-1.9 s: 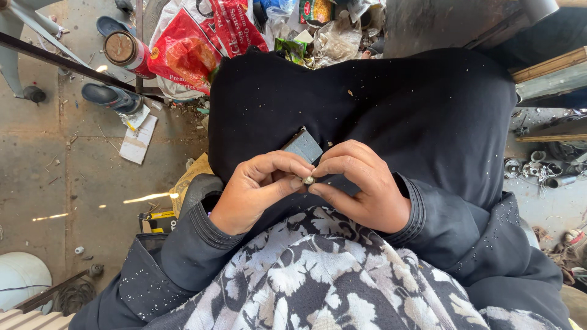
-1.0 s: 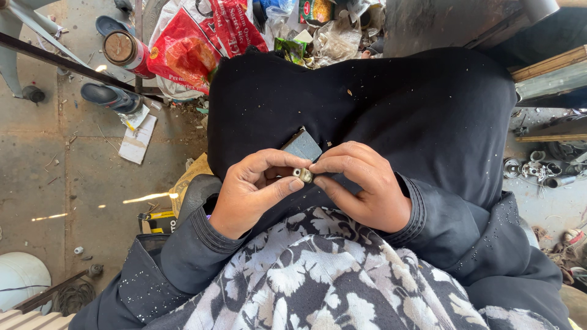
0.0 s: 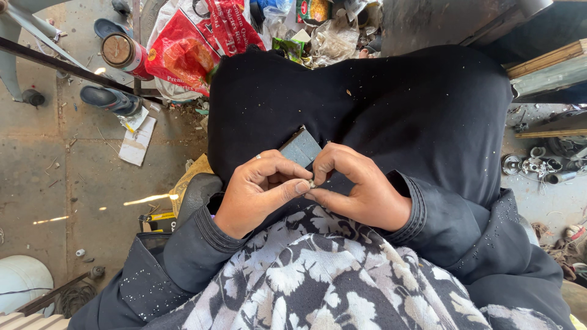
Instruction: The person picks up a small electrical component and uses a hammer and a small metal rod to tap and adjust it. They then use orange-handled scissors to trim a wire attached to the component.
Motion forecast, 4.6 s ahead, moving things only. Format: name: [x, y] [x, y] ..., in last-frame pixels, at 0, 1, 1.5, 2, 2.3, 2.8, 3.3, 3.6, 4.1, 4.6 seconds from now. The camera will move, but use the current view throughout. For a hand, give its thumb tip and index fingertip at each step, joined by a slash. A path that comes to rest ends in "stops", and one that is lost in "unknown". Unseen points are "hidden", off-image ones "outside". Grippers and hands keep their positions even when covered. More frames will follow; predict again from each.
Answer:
small white and metal electrical component: [310, 183] [314, 181] [315, 180] [312, 174] [304, 175] [310, 173] [312, 171] [316, 172] [313, 178] [307, 177]
left hand: [303, 187]/[306, 180] [307, 184]/[310, 178] [305, 182]/[312, 173] [306, 184]/[311, 168] [305, 184]/[299, 169] [303, 185]/[308, 165] [305, 178]/[312, 167] [308, 177]/[313, 165] [305, 181]/[311, 168] [299, 182]/[302, 169]
right hand: [310, 195]/[322, 181] [314, 195]/[327, 189] [317, 192]/[326, 179] [328, 173]/[318, 169] [324, 184]/[319, 171] [323, 181]/[323, 168] [328, 179]/[324, 167] [329, 179]/[326, 166] [327, 179]/[324, 166] [327, 177]/[320, 166]

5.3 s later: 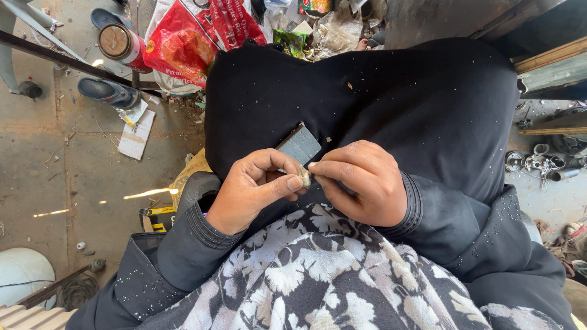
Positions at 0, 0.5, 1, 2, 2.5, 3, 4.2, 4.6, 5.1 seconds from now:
small white and metal electrical component: [304, 177] [313, 180] [321, 185] [327, 169] [313, 175] [310, 176] [310, 171] [311, 169] [328, 74]
left hand: [295, 180]/[297, 176] [301, 178]/[303, 176] [305, 179]/[305, 177] [305, 179]/[317, 159] [302, 183]/[308, 167] [299, 182]/[307, 166] [292, 177]/[295, 166] [302, 182]/[302, 172] [299, 87]/[294, 85]
right hand: [318, 177]/[316, 164] [319, 181]/[321, 171] [325, 180]/[325, 177] [328, 184]/[332, 169] [323, 188]/[323, 171] [321, 184]/[319, 165] [325, 174]/[324, 166] [328, 171]/[325, 164] [397, 102]/[409, 79]

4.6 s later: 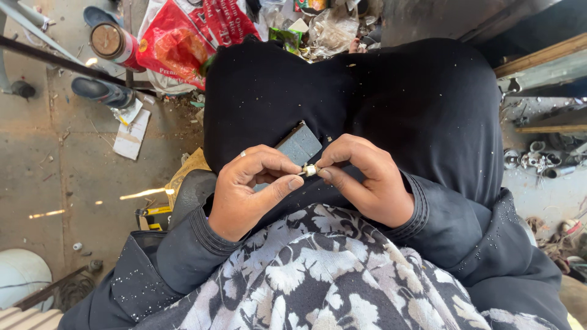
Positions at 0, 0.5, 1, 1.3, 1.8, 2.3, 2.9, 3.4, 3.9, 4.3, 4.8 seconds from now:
small white and metal electrical component: [308, 171] [326, 75] outside outside outside outside outside outside outside outside outside
left hand: [300, 183]/[299, 173] [297, 88]/[292, 86] outside outside outside outside outside outside outside outside outside
right hand: [325, 172]/[323, 165] [395, 103]/[407, 81] outside outside outside outside outside outside outside outside outside

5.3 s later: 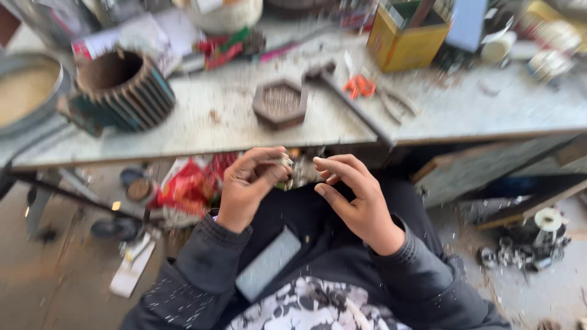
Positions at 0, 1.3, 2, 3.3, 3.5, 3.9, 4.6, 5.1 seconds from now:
small white and metal electrical component: [285, 162] [285, 271] [282, 264] [283, 276] [281, 272] [283, 271] [285, 270] [275, 264]
left hand: [278, 166]/[279, 146] [281, 271]/[288, 264] [282, 271]/[286, 263] [279, 272]/[286, 273] [279, 273]/[286, 267] [293, 286]/[291, 268] [291, 284]/[299, 267] [278, 272]/[287, 260]
right hand: [318, 188]/[316, 159] [298, 271]/[298, 277] [296, 270]/[291, 260] [302, 277]/[290, 272] [297, 274]/[293, 266] [299, 275]/[296, 269] [304, 275]/[299, 270] [296, 265]/[289, 255]

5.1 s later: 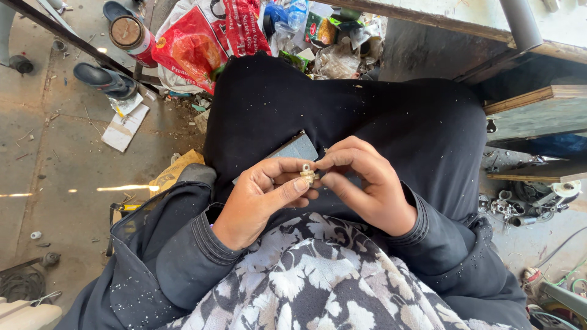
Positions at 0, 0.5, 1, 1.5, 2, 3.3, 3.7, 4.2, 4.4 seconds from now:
small white and metal electrical component: [307, 173] [310, 175] [306, 179] [304, 177] [310, 187] [311, 184] [307, 176] [313, 181] [314, 183]
left hand: [301, 181]/[311, 169] [303, 185]/[313, 171] [305, 187]/[308, 174] [305, 189]/[302, 168] [311, 196]/[305, 185] [309, 199]/[306, 179] [308, 194]/[305, 172] [310, 194]/[306, 183] [311, 197]/[309, 187]
right hand: [327, 179]/[321, 166] [319, 181]/[316, 167] [318, 185]/[320, 179] [314, 183]/[317, 171] [319, 189]/[322, 182] [315, 183]/[315, 176] [314, 184]/[313, 173] [319, 183]/[325, 177] [326, 175]/[326, 173]

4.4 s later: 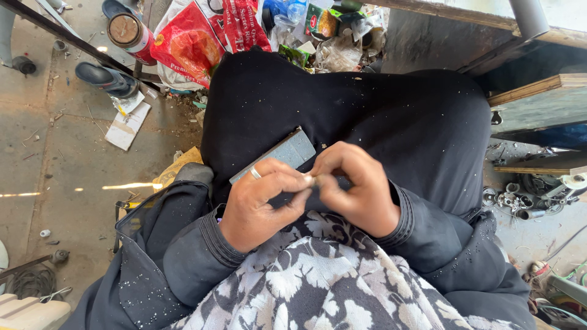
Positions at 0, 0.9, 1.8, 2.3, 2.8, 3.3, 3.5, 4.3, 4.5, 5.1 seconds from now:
small white and metal electrical component: [311, 181] [302, 170] [307, 172] [306, 174] [305, 175] [306, 172] [307, 172] [308, 185] [302, 183] [303, 176]
left hand: [307, 194]/[305, 185] [302, 183]/[295, 168] [298, 182]/[301, 166] [302, 189]/[302, 167] [305, 190]/[297, 169] [298, 182]/[301, 169] [299, 179]/[308, 170] [306, 196]/[304, 182] [304, 194]/[304, 178] [296, 182]/[300, 169]
right hand: [323, 172]/[323, 170] [310, 174]/[314, 161] [315, 178]/[314, 165] [318, 178]/[319, 169] [317, 175]/[318, 168] [322, 170]/[318, 167] [323, 163]/[316, 161] [315, 177]/[319, 173] [320, 179]/[319, 171] [311, 183]/[317, 177]

